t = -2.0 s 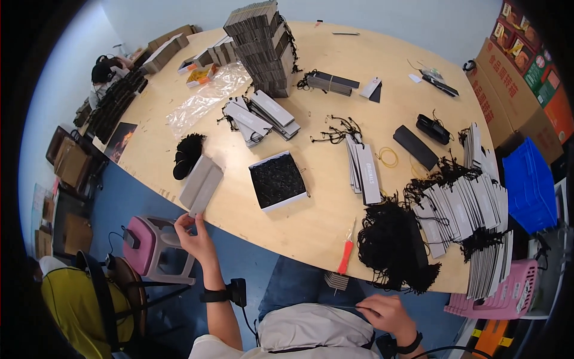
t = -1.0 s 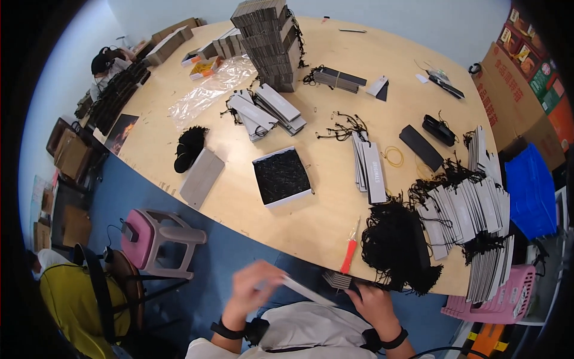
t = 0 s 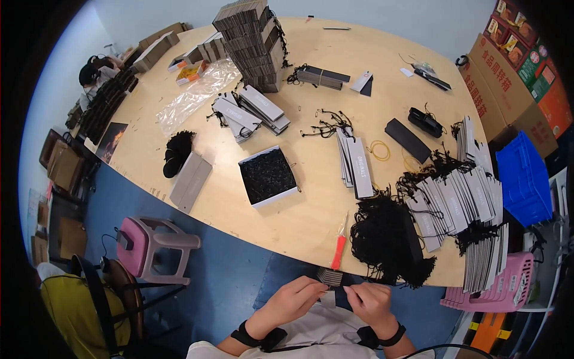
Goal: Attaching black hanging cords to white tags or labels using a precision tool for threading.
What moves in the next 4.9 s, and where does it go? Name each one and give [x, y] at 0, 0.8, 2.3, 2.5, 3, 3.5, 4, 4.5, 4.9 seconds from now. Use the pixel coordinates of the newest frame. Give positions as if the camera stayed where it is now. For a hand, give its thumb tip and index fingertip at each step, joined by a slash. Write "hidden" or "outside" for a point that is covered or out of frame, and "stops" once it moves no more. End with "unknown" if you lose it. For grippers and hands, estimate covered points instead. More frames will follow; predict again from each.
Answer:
white paper tag: hidden hidden hidden hidden [195, 182] [195, 185] [194, 193] [238, 243] [279, 292]
black paper tag: [411, 235] [410, 236] [415, 224] [421, 224] [436, 227] [449, 234] [368, 308] [337, 292] [335, 291]
left hand: [319, 296]/[327, 289] [312, 301]/[317, 298] [319, 293]/[327, 287] [324, 291]/[327, 282] [237, 241]/[237, 237] [188, 215]/[186, 217] [181, 224]/[182, 223] [196, 251]/[193, 247] [271, 282]/[279, 277]
right hand: [346, 287]/[353, 292] [409, 244]/[416, 236] [412, 235]/[426, 228] [416, 237]/[432, 226] [435, 230]/[449, 223] [456, 239]/[462, 233] [370, 304]/[368, 299] [333, 296]/[338, 295] [334, 294]/[337, 293]

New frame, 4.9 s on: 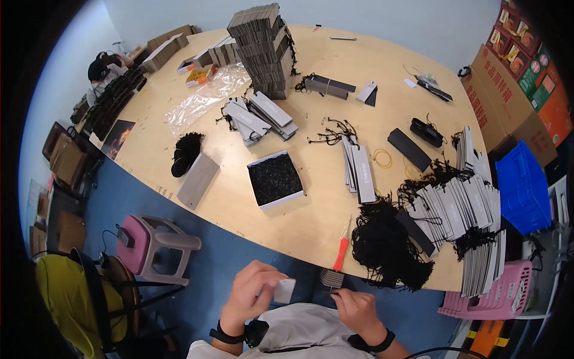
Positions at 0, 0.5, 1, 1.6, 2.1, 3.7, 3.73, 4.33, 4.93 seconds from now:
white paper tag: [283, 290] [328, 302] hidden hidden hidden hidden hidden hidden hidden
white paper tag: [200, 182] [200, 182] [200, 182] [200, 182] [203, 182] [329, 298] [329, 298] hidden hidden
black paper tag: [415, 232] [415, 232] [415, 232] [417, 230] [353, 301] [342, 298] [341, 298] hidden hidden
left hand: [274, 281]/[283, 276] [318, 300]/[326, 293] [319, 289]/[317, 281] [199, 218]/[188, 211] [194, 212]/[188, 204] [324, 297]/[334, 282] [324, 297]/[334, 282] [307, 272]/[316, 262] [293, 211]/[301, 194]
right hand: [334, 296]/[338, 296] [336, 292]/[346, 294] [376, 278]/[378, 276] [417, 244]/[430, 233] [350, 310]/[354, 297] [341, 298]/[349, 297] [339, 299]/[348, 298] [339, 292]/[346, 291] [356, 255]/[360, 247]

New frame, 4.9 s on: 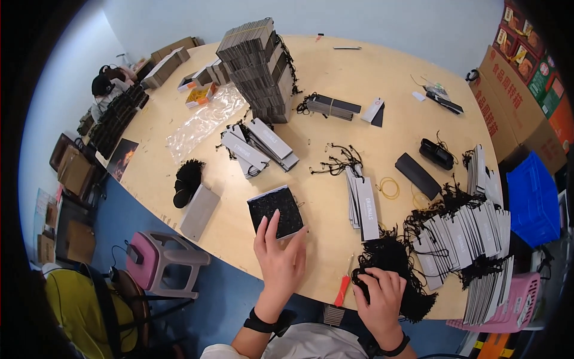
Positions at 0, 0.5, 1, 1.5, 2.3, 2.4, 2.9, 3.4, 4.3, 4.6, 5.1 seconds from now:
black hanging cord: hidden hidden hidden hidden [415, 264] [437, 269] [376, 263] [347, 264] [336, 262] [334, 277] [339, 300]
small black safety pin: hidden hidden hidden hidden hidden hidden [315, 259] [319, 258] [331, 262] [330, 277] hidden
left hand: [294, 246]/[302, 230] [309, 259]/[315, 245] [316, 261]/[313, 242] [322, 255]/[319, 236] [313, 253]/[308, 249] [313, 254]/[308, 251] [312, 260]/[310, 255] [310, 259]/[311, 247] [325, 268]/[326, 263] [325, 281]/[324, 276] [332, 303]/[332, 299]
right hand: [357, 289]/[361, 282] [364, 287]/[366, 283] [379, 271]/[382, 267] [365, 265]/[370, 256] [436, 262]/[435, 256] [455, 271]/[456, 265] [376, 269]/[379, 265] [345, 268]/[348, 264] [337, 265]/[336, 254] [336, 278]/[339, 274] [341, 304]/[342, 300]

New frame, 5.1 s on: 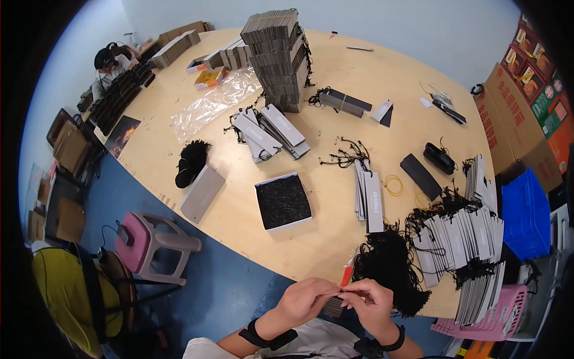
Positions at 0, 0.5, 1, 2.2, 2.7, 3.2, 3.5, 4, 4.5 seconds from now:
black hanging cord: [342, 290] [343, 299] [345, 298] [323, 276] [325, 279] [309, 278] [310, 279] [311, 280] [332, 287]
small black safety pin: hidden hidden hidden [278, 259] [275, 257] [272, 257] [279, 260] [289, 268] hidden
left hand: [335, 292]/[336, 288] [338, 300]/[339, 294] [338, 302]/[343, 295] [277, 257]/[274, 259] [272, 253]/[269, 256] [268, 253]/[265, 255] [276, 257]/[273, 260] [289, 268]/[283, 269] [334, 299]/[335, 295]
right hand: [343, 294]/[344, 289] [343, 300]/[346, 299] [344, 303]/[349, 300] [383, 297]/[378, 295] [383, 305]/[385, 298] [379, 321]/[374, 314] [350, 307]/[353, 298] [320, 310]/[322, 306] [334, 305]/[343, 302]

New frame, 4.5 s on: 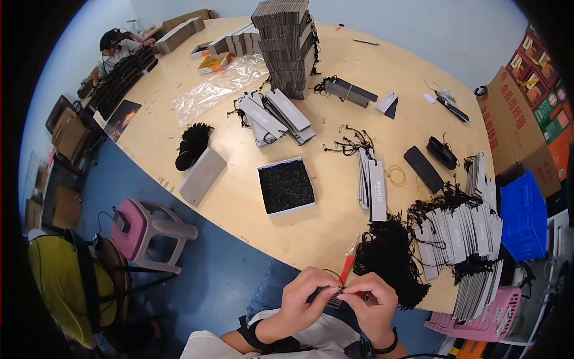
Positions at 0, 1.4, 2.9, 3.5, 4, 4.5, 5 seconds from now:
black hanging cord: [334, 276] [328, 271] [352, 290] [349, 293] [349, 298] [349, 298] [349, 291]
left hand: [336, 288]/[336, 284] [345, 304]/[349, 298] [347, 294]/[349, 291] [342, 292]/[345, 291] [343, 297]/[344, 300] [341, 298]/[345, 301] [341, 290]/[344, 289]
right hand: [336, 295]/[345, 291] [353, 308]/[351, 301] [356, 290]/[360, 288] [350, 289]/[352, 286] [350, 293]/[354, 290] [350, 297]/[355, 291] [351, 293]/[355, 285]

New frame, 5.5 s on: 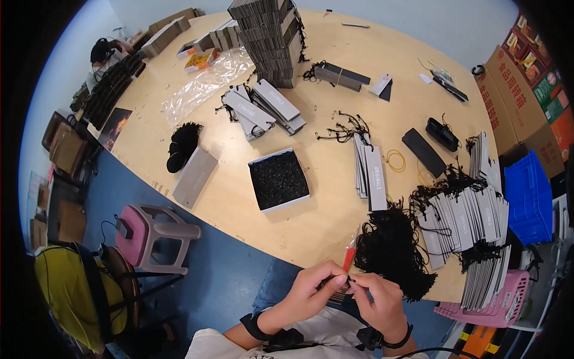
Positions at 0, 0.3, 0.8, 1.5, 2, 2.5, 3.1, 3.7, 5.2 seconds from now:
black hanging cord: [350, 281] [351, 275] [348, 270] [346, 274] [348, 271] [349, 270] [352, 270] [353, 268] [353, 275]
left hand: [344, 278]/[344, 281] [344, 274]/[345, 271] [342, 275]/[346, 266] [340, 280]/[343, 277] [343, 277]/[346, 273] [343, 275]/[346, 272] [344, 273]/[348, 268] [340, 271]/[347, 265] [346, 279]/[350, 272]
right hand: [351, 285]/[354, 278] [351, 279]/[355, 274] [349, 276]/[355, 270] [350, 280]/[355, 276] [352, 278]/[356, 271] [352, 276]/[356, 268] [357, 273]/[359, 268] [358, 270]/[359, 267] [360, 276]/[360, 273]

